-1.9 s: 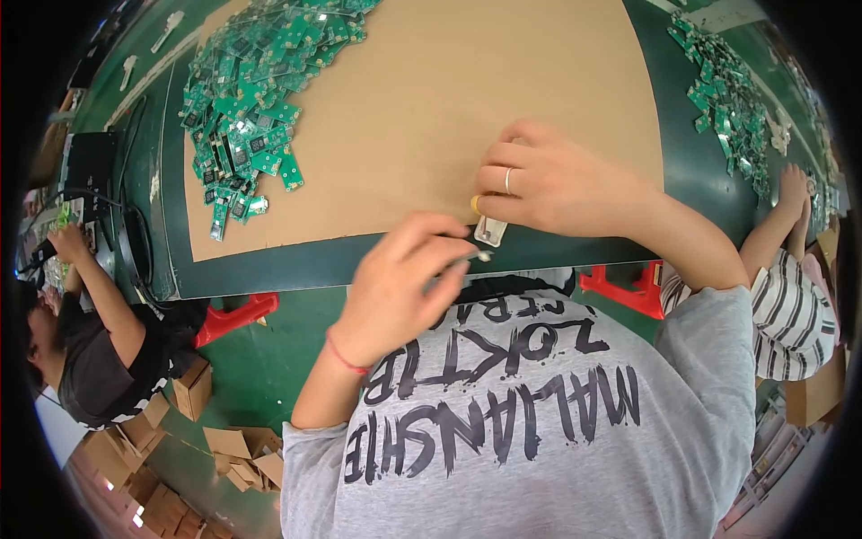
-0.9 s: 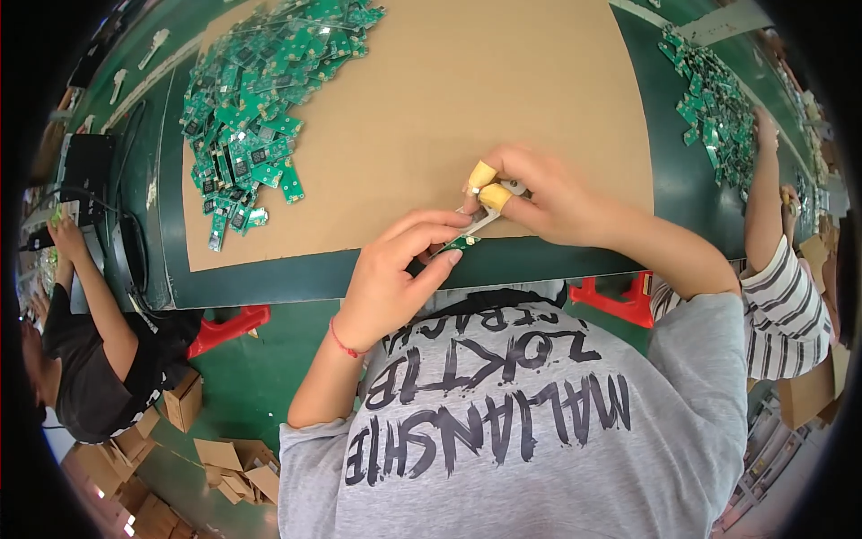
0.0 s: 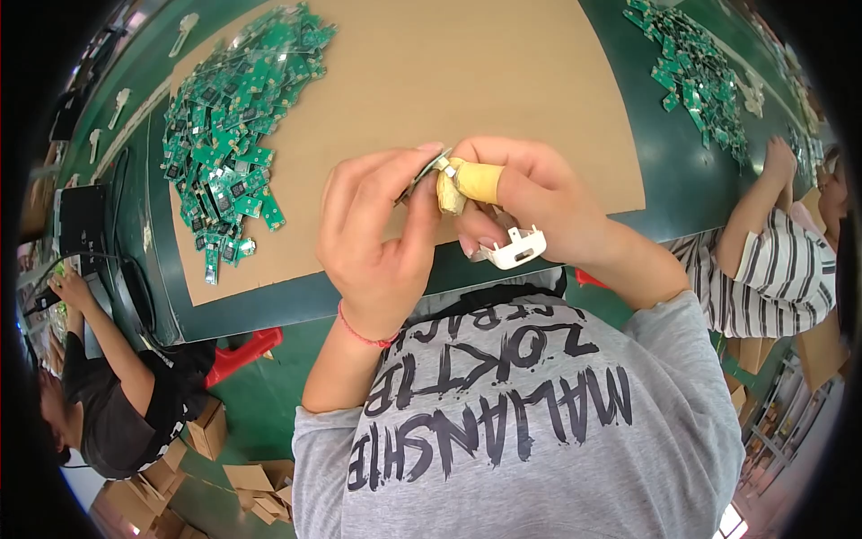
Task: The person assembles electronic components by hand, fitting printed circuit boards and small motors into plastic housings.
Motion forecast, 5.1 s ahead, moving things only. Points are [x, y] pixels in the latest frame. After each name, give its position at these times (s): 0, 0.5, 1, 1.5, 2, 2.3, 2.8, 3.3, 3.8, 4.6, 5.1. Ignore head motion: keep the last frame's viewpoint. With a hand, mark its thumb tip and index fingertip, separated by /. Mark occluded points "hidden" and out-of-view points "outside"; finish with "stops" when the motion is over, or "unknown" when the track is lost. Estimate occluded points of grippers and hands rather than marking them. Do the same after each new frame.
white plastic fan housing with motor: [513, 243] [466, 236] [478, 251] [492, 239] [478, 276] [477, 278] [479, 272] [447, 218] [442, 253] [438, 186] [427, 165]
green circuit board: [423, 175] [437, 173] [435, 183] [435, 186] [417, 202] [424, 190] [421, 188] [417, 182] [437, 184] [472, 189] [457, 199]
left hand: [425, 178]/[432, 147] [416, 189]/[427, 154] [408, 200]/[423, 164] [409, 204]/[424, 170] [413, 205]/[412, 166] [406, 203]/[411, 163] [404, 203]/[409, 167] [413, 180]/[367, 141] [442, 185]/[491, 204] [438, 176]/[416, 114] [422, 161]/[393, 112]
right hand: [470, 177]/[450, 202] [463, 203]/[471, 181] [465, 204]/[455, 199] [458, 199]/[447, 207] [457, 222]/[449, 218] [458, 206]/[448, 210] [448, 211]/[440, 215] [436, 171]/[432, 149] [466, 203]/[447, 188] [480, 169]/[454, 142] [467, 183]/[468, 156]

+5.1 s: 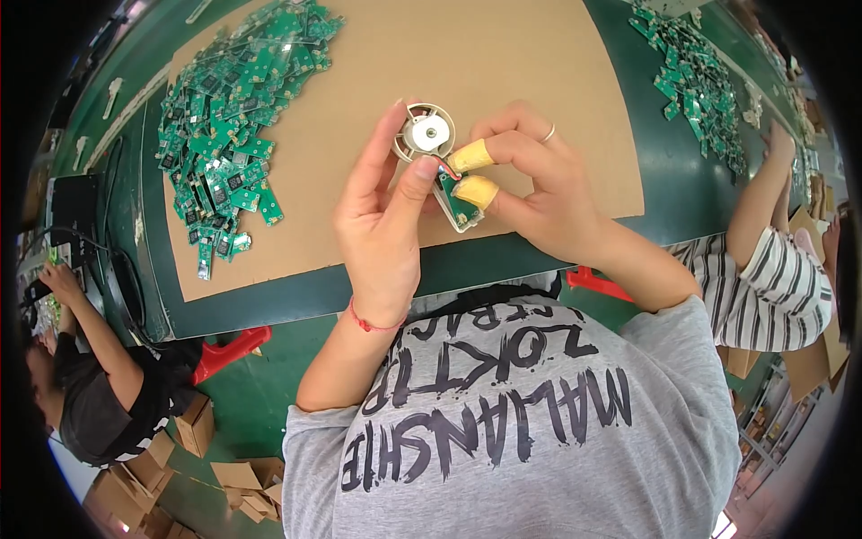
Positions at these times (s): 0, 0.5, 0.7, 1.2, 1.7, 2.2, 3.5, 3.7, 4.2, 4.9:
white plastic fan housing with motor: [438, 164] [415, 134] [391, 13] [106, 93] stops
green circuit board: [458, 199] [423, 159] [401, 31] outside hidden hidden hidden hidden hidden hidden
white plastic fan housing with motor: hidden hidden outside outside [441, 79] [441, 204] [497, 252] [486, 246] [467, 263] [458, 219]
green circuit board: hidden hidden hidden hidden hidden hidden [398, 208] [413, 204] [412, 230] [405, 182]
left hand: [428, 160]/[399, 108] [439, 115]/[362, 68] [402, 106]/[320, 69] [405, 131]/[380, 83] [401, 158]/[399, 121] [447, 202]/[441, 192] [407, 205]/[400, 190] [424, 201]/[417, 179] [421, 212]/[422, 189] [441, 196]/[443, 188]
right hand: [472, 184]/[474, 157] [434, 154]/[425, 154] [386, 18]/[400, 40] outside [483, 67]/[456, 42] [481, 196]/[467, 185] [468, 207]/[470, 195] [471, 191]/[475, 180] [442, 209]/[459, 195] [452, 180]/[443, 167]

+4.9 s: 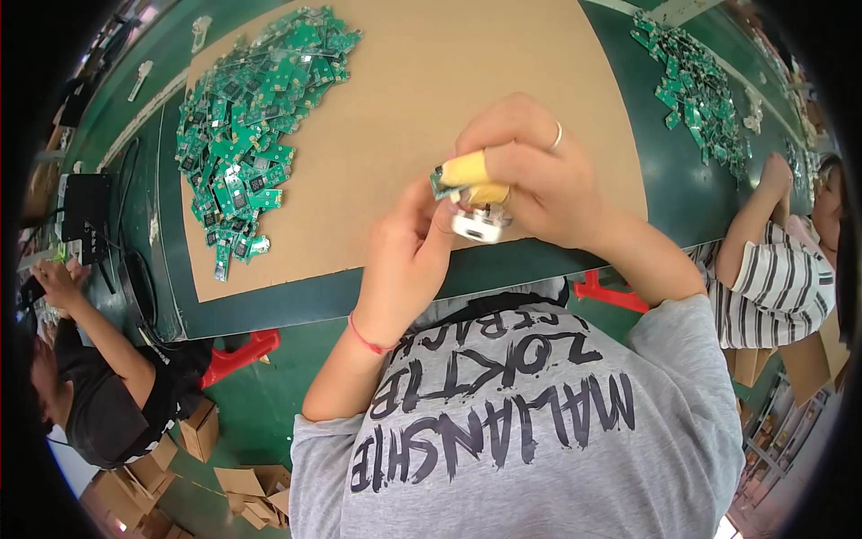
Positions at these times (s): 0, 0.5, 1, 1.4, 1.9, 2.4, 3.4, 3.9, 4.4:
white plastic fan housing with motor: [480, 220] [434, 189] [444, 177] [441, 152] [418, 8] outside stops
green circuit board: [443, 182] [518, 200] [466, 202] [459, 171] [428, 19] outside outside outside hidden
white plastic fan housing with motor: hidden hidden hidden hidden hidden outside outside [447, 184] [458, 204]
left hand: [456, 204]/[458, 197] [431, 178]/[417, 132] [440, 180]/[406, 116] [434, 163]/[407, 111] [412, 114]/[334, 78] [428, 152]/[417, 119] [501, 176]/[506, 165] [331, 60]/[313, 26] [346, 154]/[339, 137]
right hand: [469, 188]/[461, 175] [519, 172]/[507, 161] [485, 190]/[473, 169] [477, 173]/[482, 152] [434, 44]/[434, 68] outside outside [481, 196]/[474, 188] [486, 211]/[475, 200]

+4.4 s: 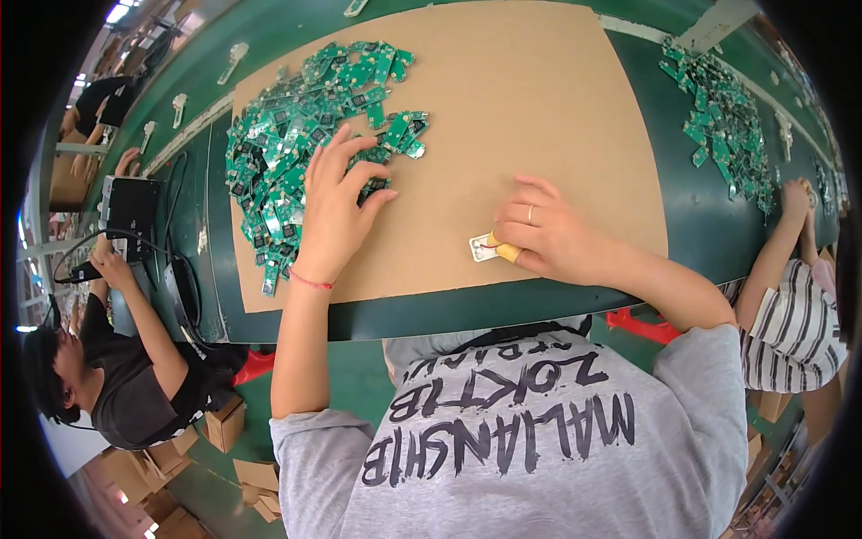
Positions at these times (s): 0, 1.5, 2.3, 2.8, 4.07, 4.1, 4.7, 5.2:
white plastic fan housing with motor: [486, 247] [500, 292] [504, 301] [501, 309] [505, 310] [501, 311] [487, 265] [465, 215]
green circuit board: [373, 187] [475, 262] [478, 284] [482, 291] [481, 282] [483, 283] [485, 256] [529, 258]
left hand: [388, 192]/[382, 176] [455, 225]/[497, 238] [461, 232]/[502, 249] [468, 245]/[494, 254] [500, 255]/[530, 225] [498, 256]/[529, 225] [468, 201]/[515, 216] [467, 212]/[439, 155]
right hand: [513, 251]/[503, 241] [493, 261]/[528, 253] [518, 266]/[535, 253] [515, 281]/[527, 266] [523, 281]/[529, 273] [526, 285]/[529, 274] [528, 274]/[520, 258] [534, 232]/[513, 218]

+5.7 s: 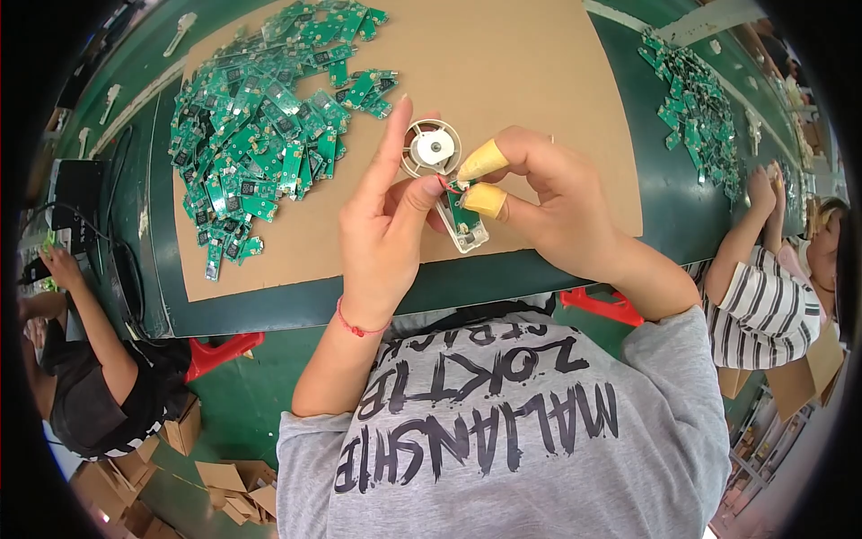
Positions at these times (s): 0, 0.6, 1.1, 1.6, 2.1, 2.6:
white plastic fan housing with motor: [446, 183] [444, 177] [444, 176] [426, 151] outside outside
green circuit board: [461, 210] [460, 208] [456, 209] [445, 190] outside outside
left hand: [439, 175]/[402, 100] [442, 166]/[407, 104] [439, 166]/[414, 110] [441, 144]/[384, 88] [411, 133]/[393, 91] [511, 243]/[520, 183]
right hand: [477, 201]/[473, 171] [472, 198]/[467, 173] [472, 198]/[464, 169] [443, 183]/[427, 172] outside outside

